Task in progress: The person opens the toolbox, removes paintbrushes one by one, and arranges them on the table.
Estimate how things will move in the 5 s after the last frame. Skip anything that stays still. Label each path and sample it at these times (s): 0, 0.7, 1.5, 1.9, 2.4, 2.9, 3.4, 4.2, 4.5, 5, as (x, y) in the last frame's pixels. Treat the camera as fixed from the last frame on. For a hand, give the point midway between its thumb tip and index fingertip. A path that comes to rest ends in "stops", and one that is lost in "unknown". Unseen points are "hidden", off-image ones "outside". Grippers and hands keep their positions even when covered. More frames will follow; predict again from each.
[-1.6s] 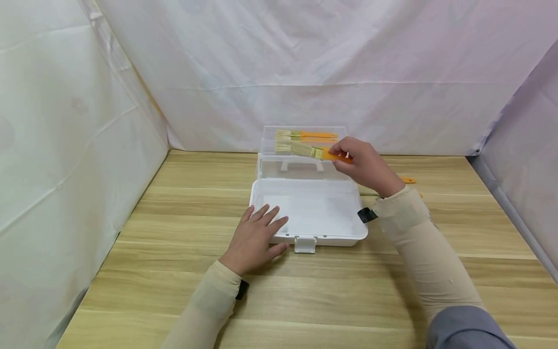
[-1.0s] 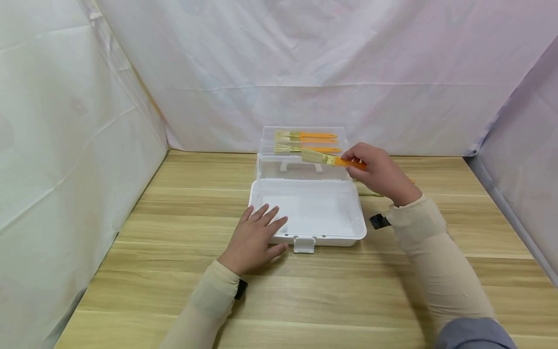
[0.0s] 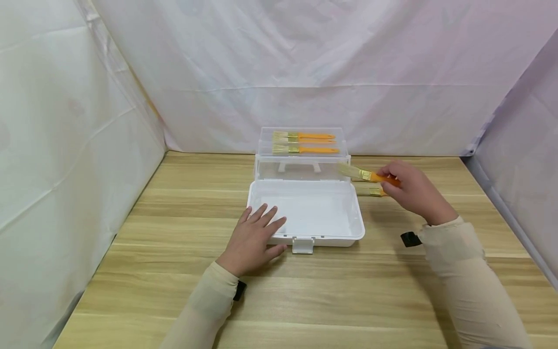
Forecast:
orange-handled paintbrush: (371, 176) (390, 187) (393, 202) (390, 203) (388, 206) (388, 208) (387, 208) (387, 208) (387, 208) hidden
right hand: (383, 179) (402, 191) (405, 204) (399, 206) (396, 209) (397, 204) (389, 183) (348, 151) (333, 148) (319, 149)

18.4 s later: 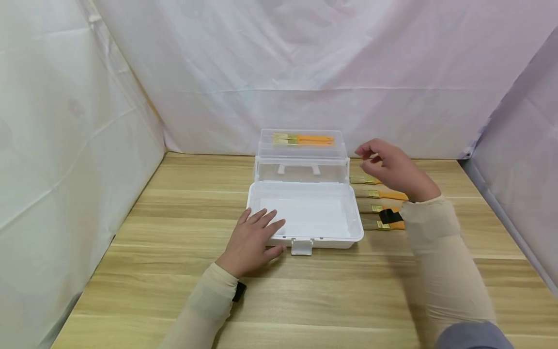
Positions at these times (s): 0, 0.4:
right hand: (361, 159) (339, 141)

